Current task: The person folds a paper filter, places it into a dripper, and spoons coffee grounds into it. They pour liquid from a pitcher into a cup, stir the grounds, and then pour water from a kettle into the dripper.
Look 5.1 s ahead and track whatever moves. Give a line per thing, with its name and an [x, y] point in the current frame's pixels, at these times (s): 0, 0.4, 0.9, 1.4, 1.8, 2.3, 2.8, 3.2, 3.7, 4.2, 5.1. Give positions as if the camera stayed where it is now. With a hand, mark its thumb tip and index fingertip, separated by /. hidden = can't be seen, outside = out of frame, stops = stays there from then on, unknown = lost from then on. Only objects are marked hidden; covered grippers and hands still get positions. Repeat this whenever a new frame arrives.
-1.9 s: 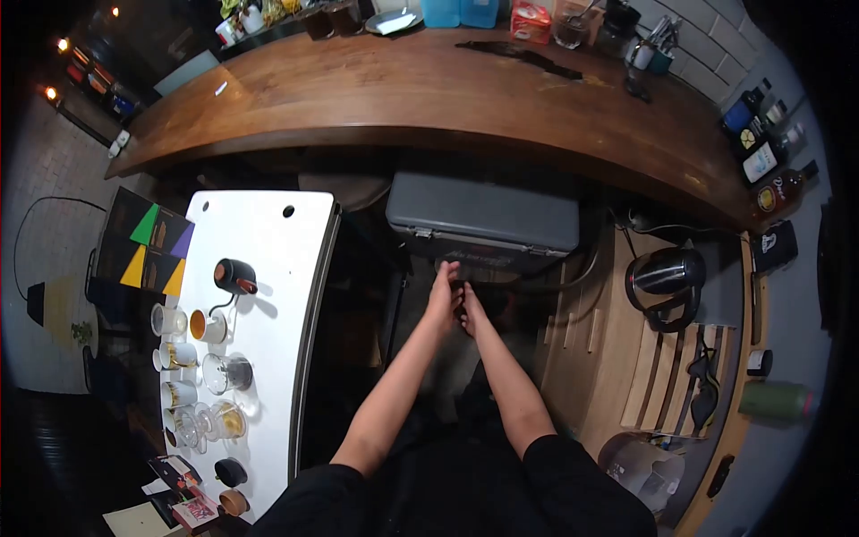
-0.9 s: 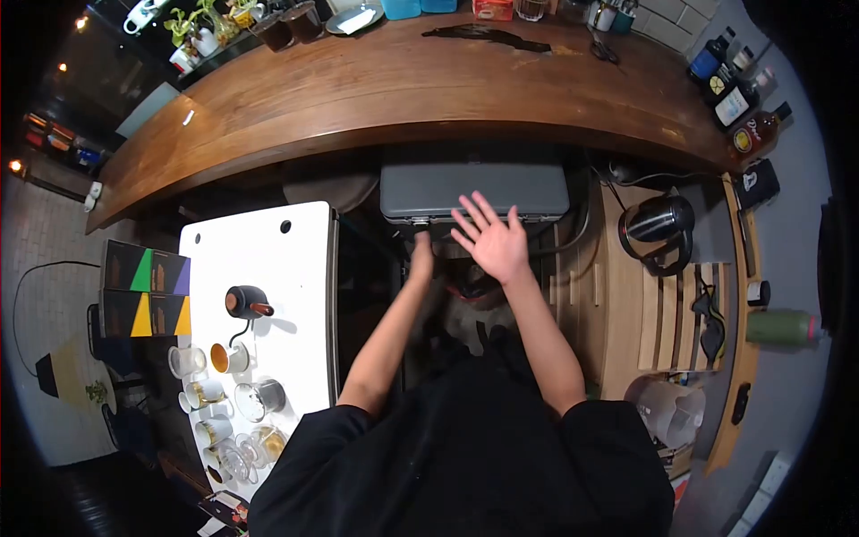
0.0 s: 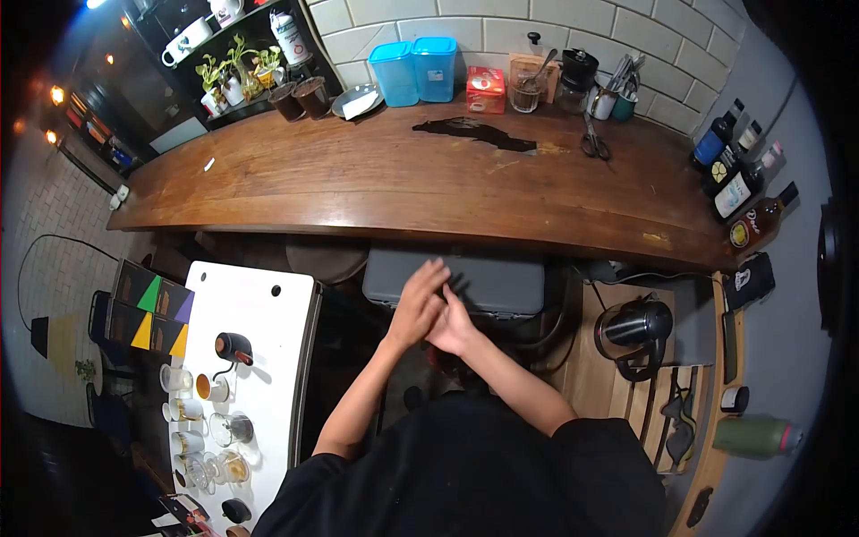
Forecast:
clear ribbed glass of brown coffee grounds: [526, 93] [526, 93] [525, 86] [534, 66] [322, 249] [249, 366] [239, 393] [243, 394] [236, 396] stops
long metal spoon: [542, 66] [542, 66] [544, 66] [560, 38] [395, 161] [233, 343] [223, 377] [226, 377] [224, 384] stops
left hand: [435, 296]/[440, 268] [387, 350]/[386, 345] [380, 383]/[382, 380] [366, 358]/[370, 354] [317, 383]/[306, 365] [261, 446]/[254, 438] [256, 451]/[251, 447] [260, 463]/[258, 460] [260, 489]/[259, 485] [306, 460]/[304, 430] [301, 399]/[307, 392]
right hand: [444, 284]/[419, 289] [530, 97]/[544, 92] [508, 79]/[541, 68] [522, 65]/[543, 46] [307, 269]/[307, 211] [245, 389]/[236, 351] [239, 415]/[226, 383] [244, 414]/[230, 382] [240, 418]/[226, 385] [325, 422]/[316, 417] [343, 132]/[343, 116]

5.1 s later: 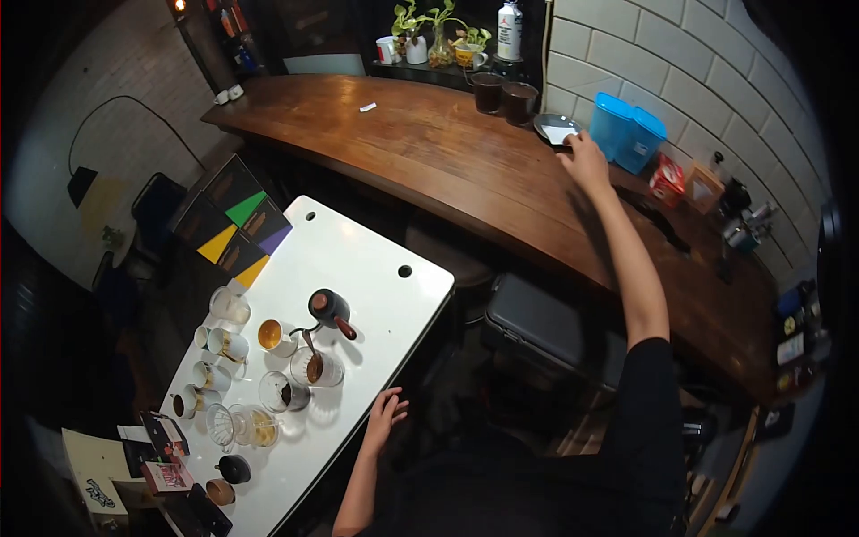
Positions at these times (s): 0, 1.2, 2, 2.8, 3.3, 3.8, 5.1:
white paper coffee filter: [560, 133] [407, 373] [349, 437] [350, 427] [334, 427] [328, 449] [215, 429]
left hand: [396, 396]/[400, 389] [379, 393]/[387, 388] [312, 459]/[294, 452] [349, 463]/[344, 464] [345, 468]/[339, 470] [347, 466]/[279, 472] [252, 476]/[192, 480]
right hand: [561, 157]/[567, 143] [394, 368]/[387, 363] [347, 460]/[350, 457] [356, 462]/[350, 456] [349, 457]/[338, 448] [337, 463]/[314, 466] [214, 459]/[203, 449]

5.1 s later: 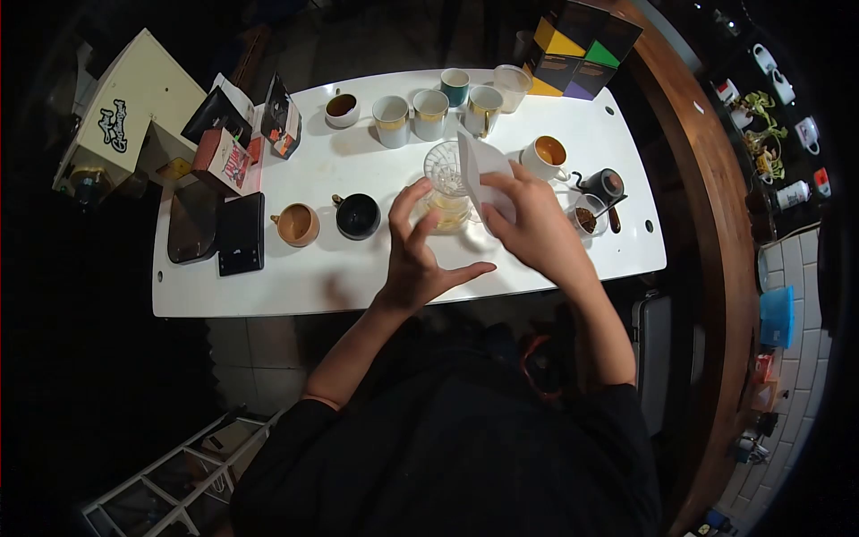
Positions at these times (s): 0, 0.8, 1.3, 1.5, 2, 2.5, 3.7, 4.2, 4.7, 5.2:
white paper coffee filter: [483, 172] [446, 157] [446, 166] [449, 175] [441, 168] [443, 168] [448, 163] stops
left hand: [485, 262]/[442, 204] [447, 187]/[444, 179] [446, 205]/[444, 188] [444, 205]/[441, 187] [444, 203]/[439, 176] [445, 202]/[434, 170] [288, 300]/[310, 269] [302, 346]/[309, 318] [384, 318]/[371, 280] [535, 290]/[523, 252]
right hand: [493, 207]/[480, 182] [467, 170]/[456, 160] [475, 176]/[460, 176] [475, 182]/[461, 188] [459, 181]/[457, 180] [458, 185]/[448, 180] [372, 326]/[345, 297] [314, 347]/[286, 326] [485, 314]/[483, 303] [582, 241]/[616, 206]

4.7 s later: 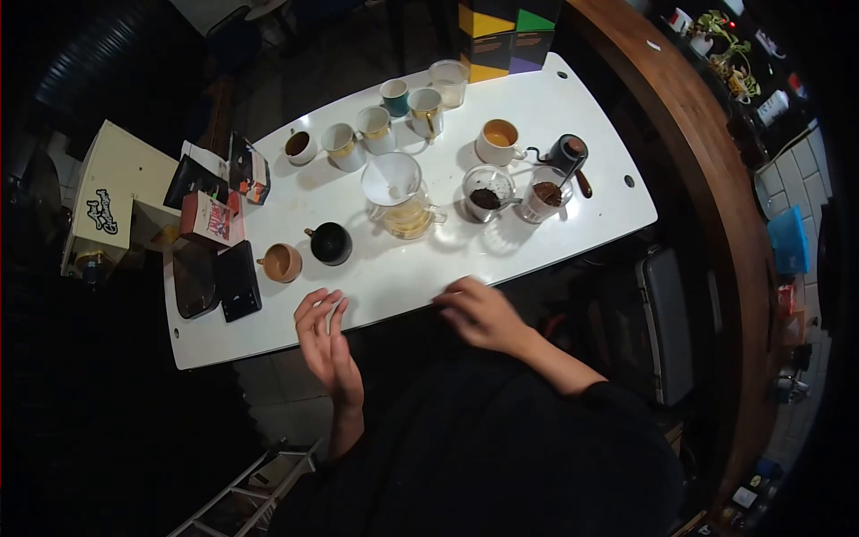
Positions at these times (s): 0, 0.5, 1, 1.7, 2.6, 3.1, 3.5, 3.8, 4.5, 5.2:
clear ribbed glass of brown coffee grounds: [544, 196] [544, 196] [564, 194] [513, 253] [382, 233] [396, 215] [395, 204] [377, 209] [344, 233] [360, 233]
long metal spoon: [566, 179] [566, 179] [590, 177] [562, 226] [403, 204] [421, 174] [422, 168] [408, 166] [417, 131] [392, 152]
left hand: [335, 334]/[320, 303] [497, 278]/[475, 243] [557, 267]/[544, 231] [536, 270]/[497, 216] [407, 265]/[347, 202] [421, 253]/[364, 182] [415, 238]/[365, 171] [399, 239]/[349, 180] [371, 255]/[316, 213] [382, 256]/[326, 214]
right hand: [448, 312]/[443, 303] [547, 216]/[577, 171] [555, 215]/[573, 172] [556, 239]/[554, 224] [418, 186]/[418, 186] [438, 157]/[437, 162] [447, 151]/[443, 154] [438, 139]/[432, 144] [444, 105]/[439, 111] [428, 132]/[421, 131]

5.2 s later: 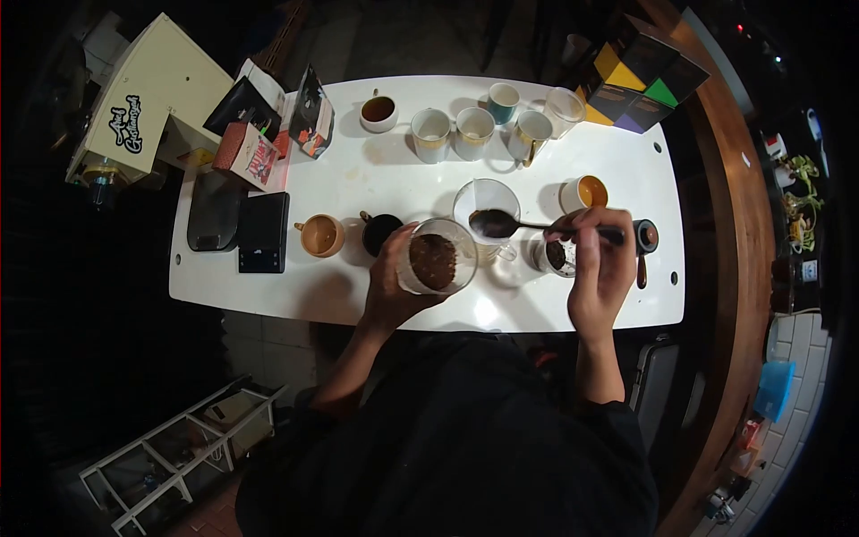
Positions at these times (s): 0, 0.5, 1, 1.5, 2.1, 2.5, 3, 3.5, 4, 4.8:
clear ribbed glass of brown coffee grounds: [436, 258] [454, 261] [446, 248] [428, 254] [454, 259] [457, 257] [439, 258] [456, 278] [506, 308] [638, 318]
long metal spoon: [537, 227] [491, 257] [513, 223] [518, 205] [491, 264] [509, 247] [539, 200] [541, 272] [552, 312] [675, 316]
left hand: [452, 291]/[411, 228] [470, 291]/[435, 229] [457, 281]/[420, 216] [449, 284]/[400, 228] [473, 286]/[431, 229] [476, 287]/[436, 227] [456, 289]/[414, 231] [474, 305]/[436, 251] [535, 350]/[511, 279] [647, 356]/[648, 295]
right hand: [583, 227]/[577, 221] [506, 251]/[506, 246] [555, 207]/[547, 207] [540, 210]/[538, 202] [512, 267]/[511, 259] [537, 230]/[529, 232] [570, 197]/[566, 195] [570, 264]/[565, 261] [593, 330]/[600, 308] [683, 342]/[688, 316]

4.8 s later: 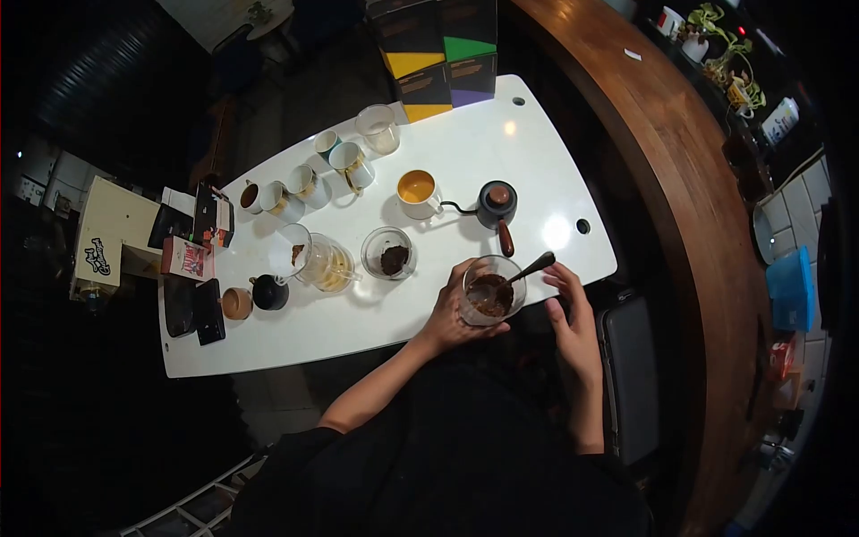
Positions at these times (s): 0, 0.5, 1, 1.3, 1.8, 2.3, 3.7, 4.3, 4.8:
clear ribbed glass of brown coffee grounds: [490, 291] [528, 285] [540, 144] [498, 138] [482, 144] stops
long metal spoon: [523, 273] [553, 257] [567, 129] [514, 118] [497, 123] stops
left hand: [507, 332]/[481, 263] [534, 311]/[520, 251] [440, 318]/[442, 301] [428, 324]/[423, 307] [415, 329]/[412, 317] [358, 331]/[364, 309] [225, 330]/[267, 317] [267, 325]/[285, 327] [265, 354]/[279, 354]
right hand: [547, 300]/[554, 264] [507, 308]/[537, 254] [521, 164]/[546, 118] [485, 153]/[499, 115] [472, 157]/[483, 119] [488, 251]/[477, 238] [251, 375]/[237, 353] [404, 286]/[417, 297] [382, 267]/[396, 266]

